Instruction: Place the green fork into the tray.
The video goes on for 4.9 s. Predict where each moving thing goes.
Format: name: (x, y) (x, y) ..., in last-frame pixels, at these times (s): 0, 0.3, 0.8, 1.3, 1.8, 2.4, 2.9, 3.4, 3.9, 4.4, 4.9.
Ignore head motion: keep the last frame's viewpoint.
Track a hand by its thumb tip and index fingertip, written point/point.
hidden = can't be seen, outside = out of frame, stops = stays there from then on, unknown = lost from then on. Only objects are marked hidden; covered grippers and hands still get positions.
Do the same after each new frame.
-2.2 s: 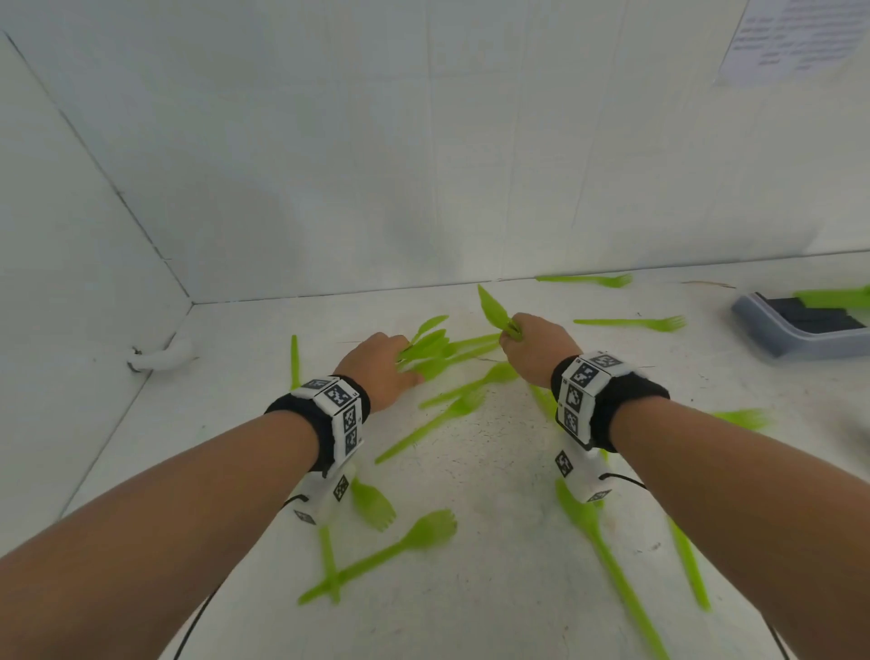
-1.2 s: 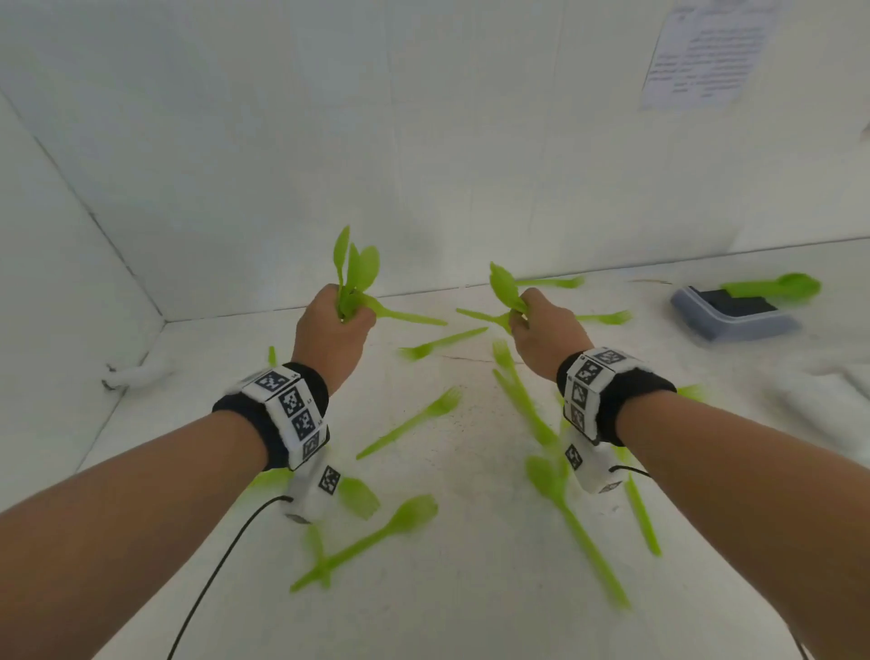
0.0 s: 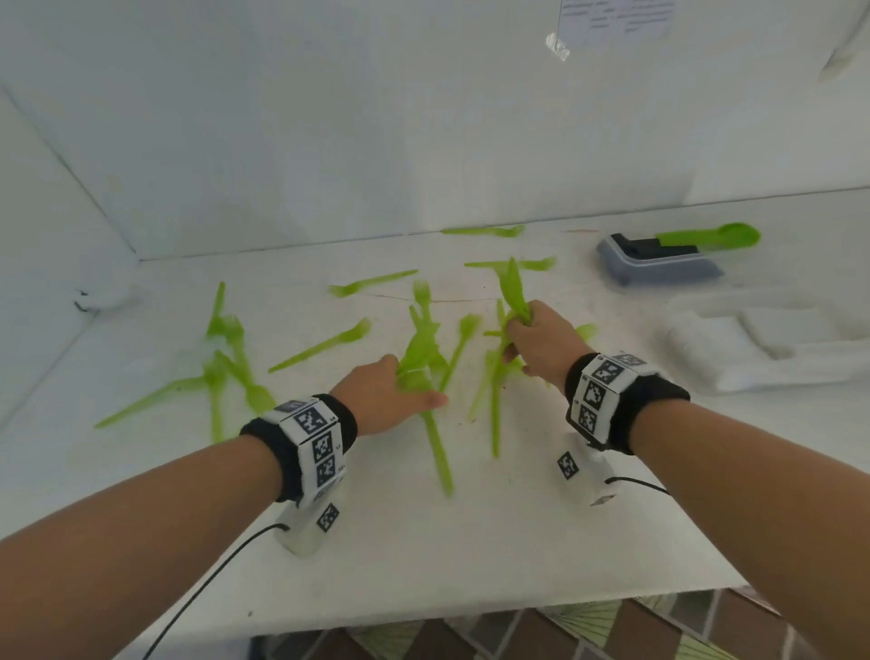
bunch of green plastic spoons: (419, 362) (421, 381) (428, 317) (430, 310) (438, 303) (448, 306) (445, 307) (463, 312) (450, 310) (443, 312) (436, 315)
small bunch of green plastic spoons: (515, 308) (499, 339) (466, 317) (535, 311) (489, 300) hidden hidden hidden hidden hidden hidden
green plastic spoon: (435, 438) (401, 441) hidden hidden hidden hidden hidden hidden hidden hidden hidden
left hand: (442, 397)/(396, 369) (419, 406)/(398, 410) (449, 337)/(449, 346) (439, 324)/(440, 325) (456, 308)/(456, 325) (442, 318)/(455, 326) (431, 321)/(434, 323) (427, 313)/(434, 324) (423, 310)/(436, 316) (429, 318)/(435, 318) (421, 316)/(433, 284)
right hand: (510, 322)/(510, 329) (498, 356)/(501, 359) (447, 318)/(447, 337) (514, 301)/(505, 325) (467, 293)/(463, 310) (450, 288)/(438, 298) (438, 292)/(429, 304) (455, 285)/(448, 293) (445, 284)/(434, 293) (441, 285)/(427, 292) (428, 282)/(423, 288)

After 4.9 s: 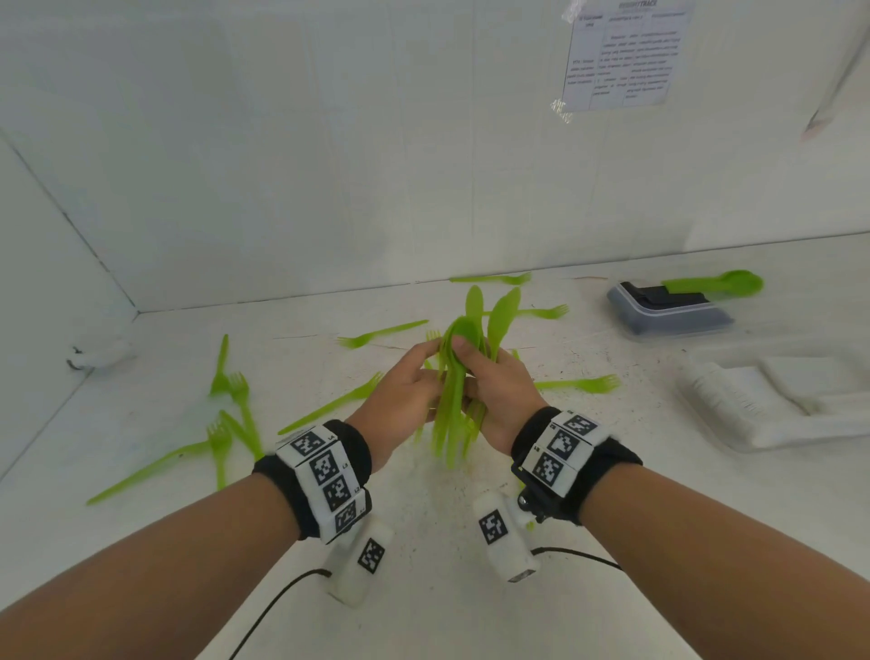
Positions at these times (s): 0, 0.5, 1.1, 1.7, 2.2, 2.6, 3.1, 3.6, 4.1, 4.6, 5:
bunch of green plastic spoons: (459, 374) (423, 382) (372, 385) (355, 388) (313, 394) (323, 395) (340, 387) (373, 384) (371, 388) (354, 409) (390, 392)
left hand: (446, 376)/(456, 342) (430, 394)/(436, 366) (370, 353)/(374, 352) (346, 333)/(358, 341) (307, 335)/(319, 348) (323, 342)/(339, 334) (356, 358)/(358, 332) (384, 356)/(381, 333) (370, 327)/(380, 336) (372, 346)/(379, 354) (388, 417)/(394, 381)
right hand: (451, 340)/(444, 345) (411, 363)/(405, 369) (386, 375)/(362, 375) (361, 374)/(350, 338) (314, 369)/(305, 336) (335, 370)/(318, 391) (351, 326)/(331, 367) (384, 351)/(357, 362) (373, 356)/(362, 342) (386, 372)/(372, 363) (398, 387)/(396, 376)

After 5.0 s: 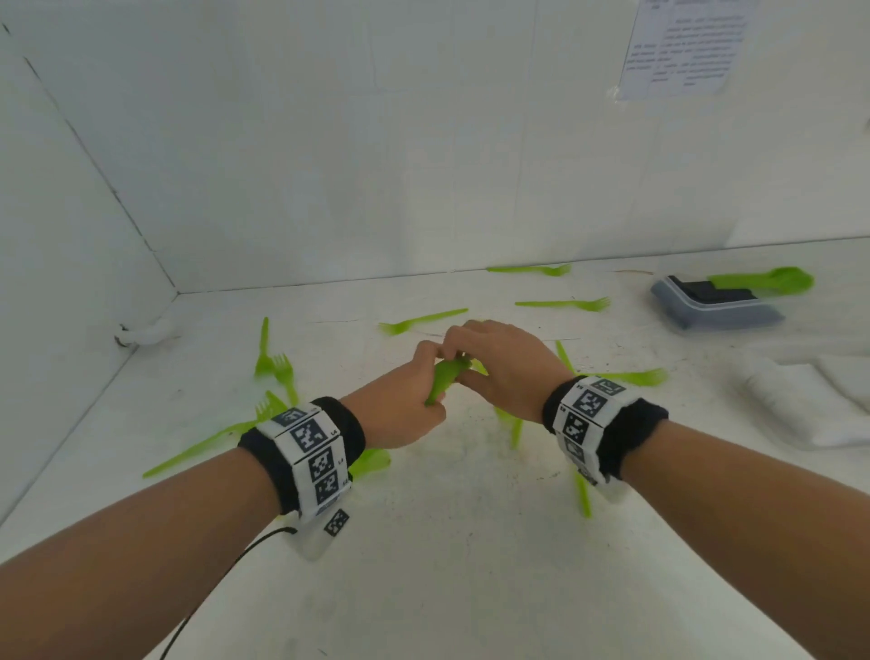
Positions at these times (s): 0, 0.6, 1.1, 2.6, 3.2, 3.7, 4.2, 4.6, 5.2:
bunch of green plastic spoons: (446, 377) (598, 351) (753, 327) (773, 284) (760, 287) (764, 285) (750, 279) stops
left hand: (444, 402)/(448, 366) (580, 364)/(593, 323) (749, 333)/(758, 312) (774, 280)/(771, 280) (761, 290)/(755, 302) (764, 288)/(759, 298) (797, 244)/(760, 228) (716, 264)/(669, 262) (582, 413)/(553, 417)
right hand: (454, 372)/(453, 361) (642, 344)/(617, 329) (826, 324)/(784, 309) (827, 277)/(814, 269) (824, 275)/(813, 274) (820, 276)/(816, 275) (822, 222)/(803, 210) (753, 240)/(719, 232) (614, 375)/(599, 362)

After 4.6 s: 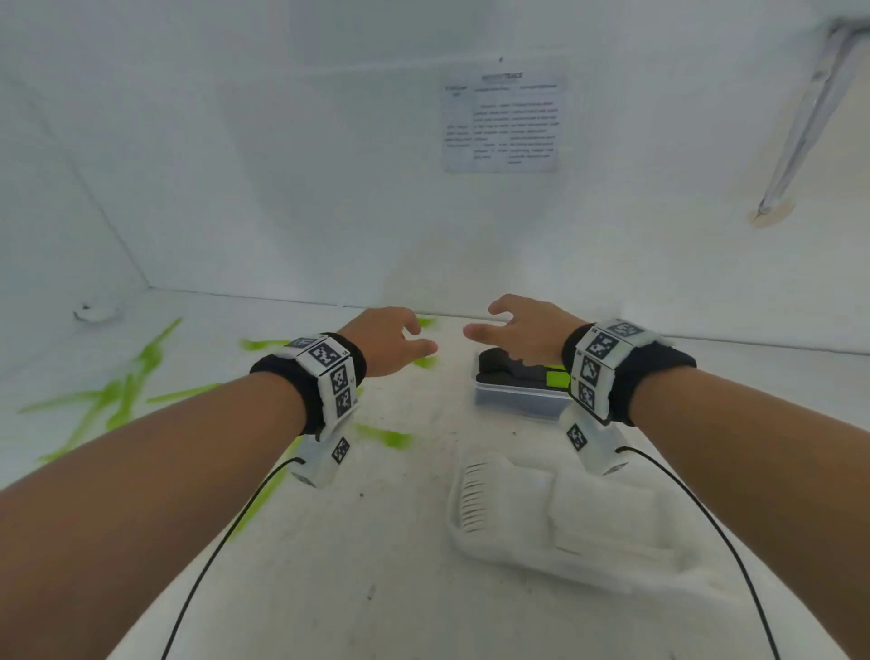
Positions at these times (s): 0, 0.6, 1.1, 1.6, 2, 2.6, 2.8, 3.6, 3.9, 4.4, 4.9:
bunch of green plastic forks: hidden hidden hidden (280, 434) (264, 427) (208, 443) (184, 432) (229, 431) (261, 374) (359, 315) (394, 321)
green plastic fork: (324, 430) (324, 430) (335, 436) (317, 393) (273, 391) (262, 378) (254, 387) (282, 385) hidden hidden hidden
green plastic fork: (255, 495) (255, 495) (234, 472) (286, 433) hidden hidden hidden hidden hidden hidden hidden
green plastic fork: hidden (287, 384) (287, 384) (287, 384) (287, 384) (287, 384) (287, 388) (321, 357) (371, 366) (388, 377) (400, 341)
left hand: (437, 343)/(418, 333) (265, 452)/(253, 449) (212, 484)/(202, 475) (269, 444)/(262, 437) (241, 449)/(229, 445) (191, 443)/(194, 449) (171, 436)/(162, 437) (210, 425)/(218, 422) (238, 383)/(248, 384) (348, 319)/(339, 330) (370, 322)/(387, 310)
right hand: (460, 326)/(488, 313) (336, 428)/(351, 414) (369, 434)/(371, 427) (354, 417)/(337, 371) (300, 407)/(285, 381) (275, 385)/(289, 380) (269, 396)/(285, 386) (304, 365)/(310, 381) (365, 380)/(373, 385) (380, 393)/(400, 381) (390, 352)/(402, 345)

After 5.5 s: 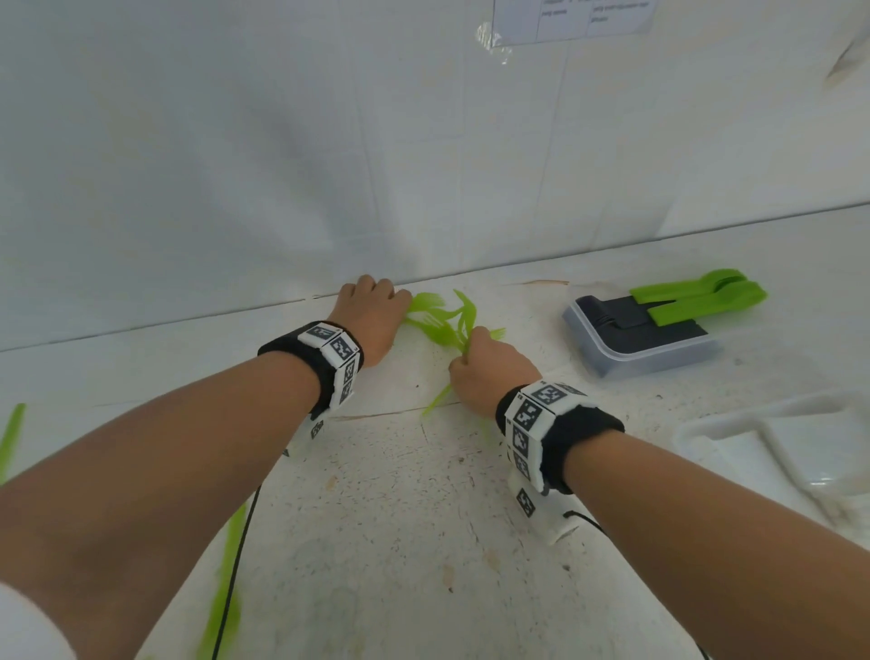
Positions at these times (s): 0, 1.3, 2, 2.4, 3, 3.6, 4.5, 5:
bunch of green plastic forks: (419, 313) (175, 578) (220, 467) (359, 495) (566, 462) (515, 468) (427, 478) (342, 488)
green plastic fork: (462, 335) (270, 403) (345, 464) (477, 478) hidden hidden hidden hidden
left hand: (381, 317)/(395, 302) (148, 618)/(157, 618) (257, 473)/(254, 476) (389, 539)/(386, 522) (451, 528)/(471, 532) (396, 491)/(404, 466) (394, 532)/(413, 514) (368, 431)/(363, 432)
right hand: (461, 356)/(473, 359) (293, 415)/(305, 406) (304, 480)/(326, 491) (428, 477)/(429, 491) (541, 438)/(531, 438) (486, 446)/(481, 454) (386, 463)/(390, 467) (404, 458)/(394, 424)

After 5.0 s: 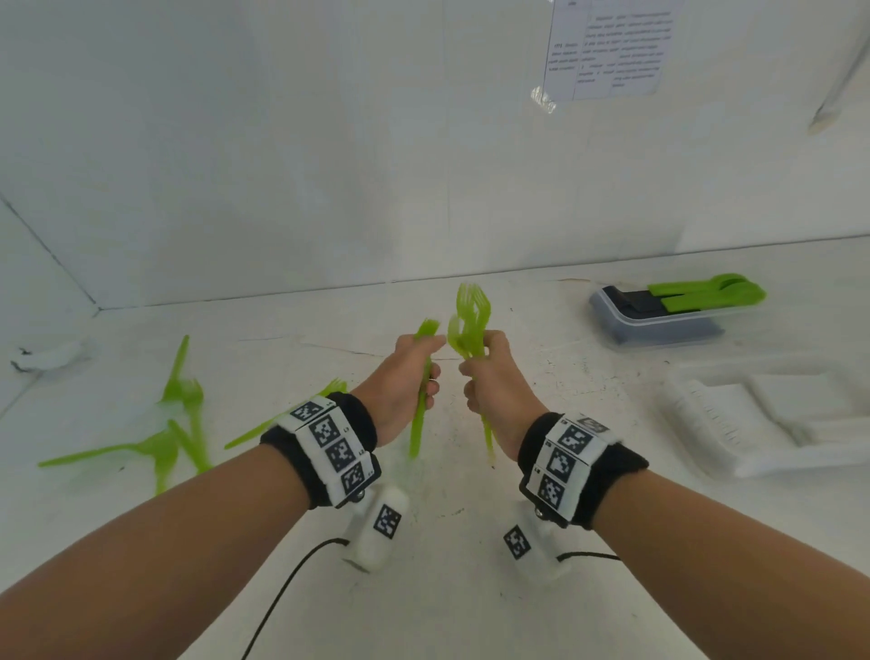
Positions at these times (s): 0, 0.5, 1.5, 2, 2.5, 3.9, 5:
bunch of green plastic forks: (423, 381) (451, 375) (418, 405) (430, 400) (400, 383) (436, 361) (777, 282)
left hand: (445, 340)/(439, 346) (460, 340)/(472, 341) (417, 359)/(415, 352) (414, 352)/(420, 355) (400, 335)/(386, 334) (413, 374)/(424, 361) (756, 288)/(742, 274)
right hand: (467, 363)/(462, 341) (462, 357)/(446, 341) (498, 369)/(495, 353) (449, 374)/(427, 370) (408, 371)/(386, 352) (458, 353)/(433, 332) (837, 272)/(788, 273)

